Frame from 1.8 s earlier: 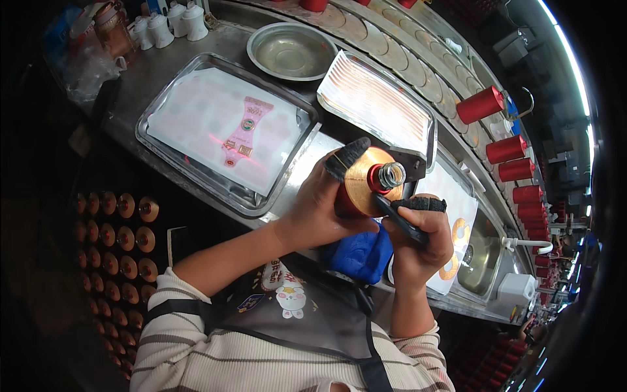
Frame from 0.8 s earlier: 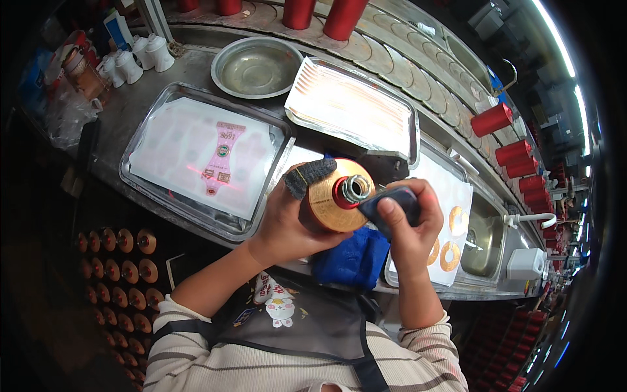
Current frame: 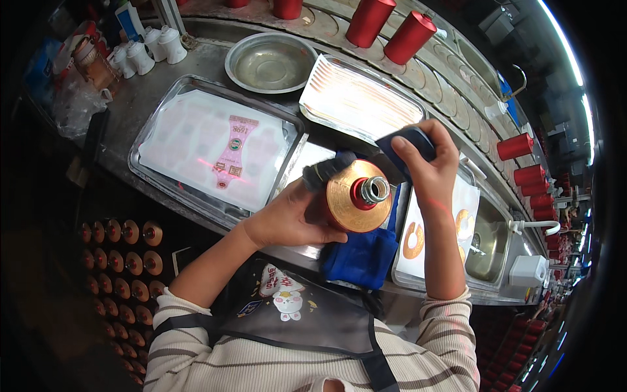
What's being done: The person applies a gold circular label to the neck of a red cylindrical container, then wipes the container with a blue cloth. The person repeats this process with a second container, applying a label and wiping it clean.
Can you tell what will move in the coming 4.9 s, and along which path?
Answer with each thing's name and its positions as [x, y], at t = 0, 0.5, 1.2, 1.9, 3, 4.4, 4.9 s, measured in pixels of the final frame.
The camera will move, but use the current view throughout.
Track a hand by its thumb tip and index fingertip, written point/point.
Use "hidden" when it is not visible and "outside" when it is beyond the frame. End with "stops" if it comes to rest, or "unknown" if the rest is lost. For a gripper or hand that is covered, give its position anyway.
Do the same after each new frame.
red bottle with gold shoulder: [350, 199] [342, 196] [344, 194] [323, 179] [375, 226] [380, 232] [374, 227]
dark blue scraper card: [407, 148] [386, 253] [400, 234] hidden hidden hidden hidden
pink decal with gold lettering: [234, 150] [234, 150] [234, 150] [234, 150] [234, 150] [189, 129] [216, 132]
left hand: [342, 241]/[349, 164] [341, 228]/[319, 179] [354, 223]/[338, 164] [332, 213]/[326, 181] [398, 225]/[363, 161] [207, 111]/[200, 92] [210, 128]/[219, 111]
right hand: [390, 149]/[401, 146] [375, 245]/[387, 241] [393, 236]/[402, 223] [325, 239]/[317, 226] [378, 255]/[401, 215] [402, 244]/[408, 223] [356, 288]/[399, 233]

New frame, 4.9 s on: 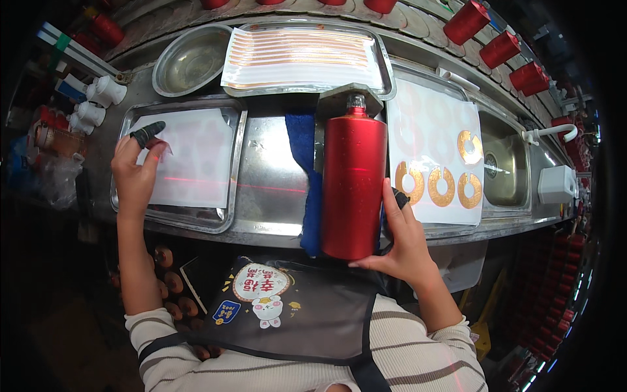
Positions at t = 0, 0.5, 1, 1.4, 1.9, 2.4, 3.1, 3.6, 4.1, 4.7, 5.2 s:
pink decal with gold lettering: [162, 149] [369, 250] [431, 301] [362, 203] [353, 189] [356, 188] stops
left hand: [156, 148]/[155, 129] [351, 188]/[363, 147] [366, 258]/[399, 163] [361, 141]/[356, 120] [342, 220]/[349, 158] [345, 238]/[348, 177] [348, 240]/[350, 169] [346, 242]/[348, 171] [346, 233]/[342, 162] [339, 226]/[336, 164] unknown
right hand: [356, 256]/[384, 181] [373, 245]/[383, 176] [392, 197]/[382, 174] [355, 228]/[369, 187] [355, 240]/[360, 188] [357, 230]/[363, 174] [356, 221]/[360, 165] [352, 217]/[360, 157] [359, 200]/[365, 144] [366, 217]/[366, 166] [359, 235]/[371, 165]

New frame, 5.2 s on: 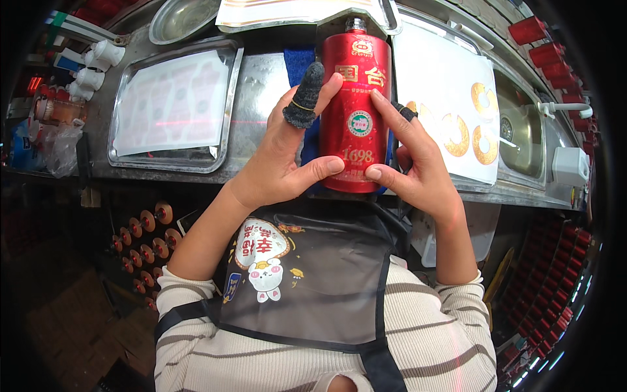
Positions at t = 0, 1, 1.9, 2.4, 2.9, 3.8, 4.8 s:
red bottle with gold shoulder: [356, 108] [354, 108] [349, 110] [354, 107] [341, 101] [342, 107] [353, 105]
dark blue scraper card: [402, 196] [441, 113] [386, 57] [355, 140] [393, 172] [382, 91] [381, 77]
pink decal with gold lettering: [360, 108] [359, 110] [357, 113] [358, 109] [344, 102] [343, 109] [364, 104]
right hand: [365, 177]/[377, 98] [445, 107]/[443, 89] [387, 63]/[371, 45] [372, 167]/[361, 151] [390, 165]/[408, 159] [376, 78]/[389, 73] [384, 86]/[369, 60]

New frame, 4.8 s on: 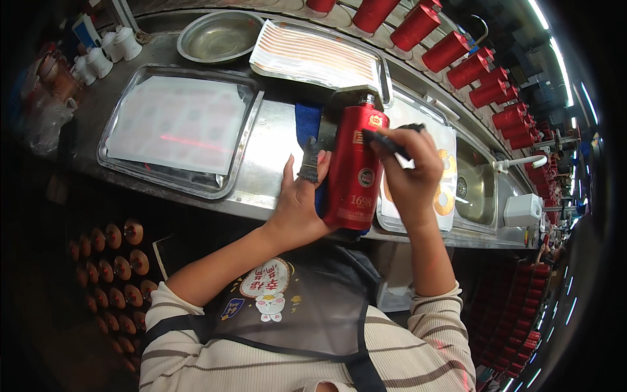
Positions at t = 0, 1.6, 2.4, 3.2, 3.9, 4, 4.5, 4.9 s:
dark blue scraper card: [388, 145] [330, 257] [399, 164] [414, 184] [456, 238] [440, 247] [389, 269] [386, 268]
thin gold strip decal: hidden hidden hidden hidden [409, 177] [371, 224] [348, 222] [347, 223]
left hand: [345, 220]/[326, 151] [332, 221]/[342, 171] [339, 182]/[328, 150] [246, 51]/[235, 43] [371, 152]/[368, 106] [330, 209]/[320, 169] [311, 213]/[302, 182] [314, 211]/[305, 184]
right hand: [387, 152]/[384, 131] [335, 264]/[335, 250] [388, 155]/[396, 161] [415, 157]/[411, 164] [442, 188]/[439, 193] [407, 233]/[410, 236] [381, 227]/[385, 234] [380, 224]/[382, 232]

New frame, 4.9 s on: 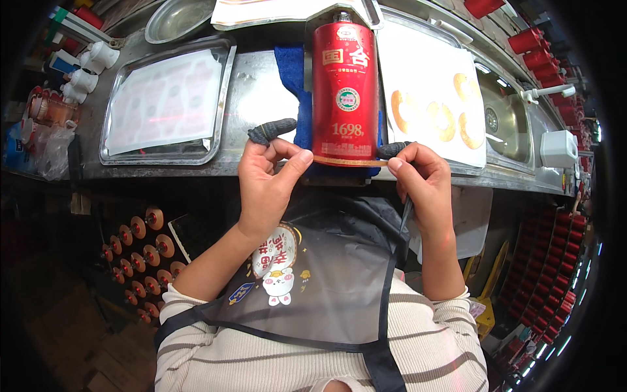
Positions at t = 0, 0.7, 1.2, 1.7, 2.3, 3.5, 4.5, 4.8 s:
dark blue scraper card: [406, 214] [398, 213] [390, 213] [385, 209] [384, 209] [398, 214] [397, 208] hidden
left hand: [308, 155]/[293, 126] [307, 155]/[296, 133] [324, 155]/[306, 105] [332, 157]/[308, 106] unknown
right hand: [392, 161]/[396, 170] [385, 160]/[390, 169] [381, 153]/[382, 163] [361, 159]/[380, 162] [364, 160]/[379, 161] [378, 162]/[387, 156] [376, 156]/[386, 156] [368, 158]/[379, 159]

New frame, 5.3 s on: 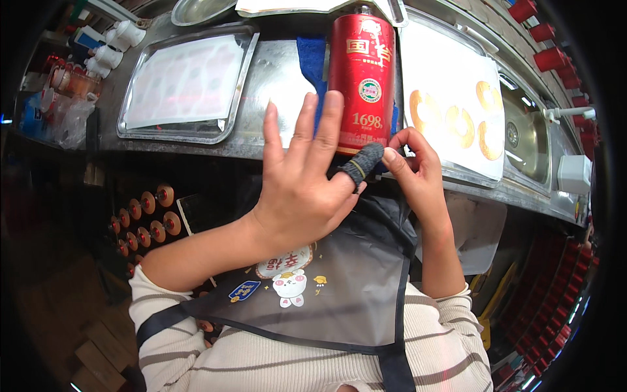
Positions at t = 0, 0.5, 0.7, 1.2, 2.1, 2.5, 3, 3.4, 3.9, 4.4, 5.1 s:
dark blue scraper card: hidden hidden hidden [416, 208] [413, 212] [407, 210] [411, 215] [408, 211] [410, 216] [410, 212] [387, 220]
pink decal with gold lettering: [369, 81] [332, 78] [331, 81] [333, 78] hidden hidden hidden hidden hidden hidden hidden
thin gold strip decal: [353, 152] [356, 154] [357, 156] [353, 155] [368, 160] [358, 158] [362, 162] [375, 160] [358, 163] [376, 160] [342, 159]
left hand: [349, 185]/[353, 158] [340, 163]/[328, 139] [320, 183]/[311, 161] [343, 171]/[358, 158] [332, 177]/[350, 154] [346, 161]/[352, 122] [321, 176]/[333, 153] [355, 160]/[370, 137] [321, 179]/[319, 152] [337, 171]/[354, 152] [322, 184]/[315, 145]
right hand: [383, 151]/[391, 155] [387, 161]/[392, 165] [395, 161]/[401, 166] [392, 159]/[395, 163] [394, 161]/[394, 165] [386, 161]/[388, 163] [390, 161]/[393, 165] [387, 160]/[388, 163] [389, 162]/[393, 167] [394, 160]/[394, 164] [373, 156]/[392, 143]

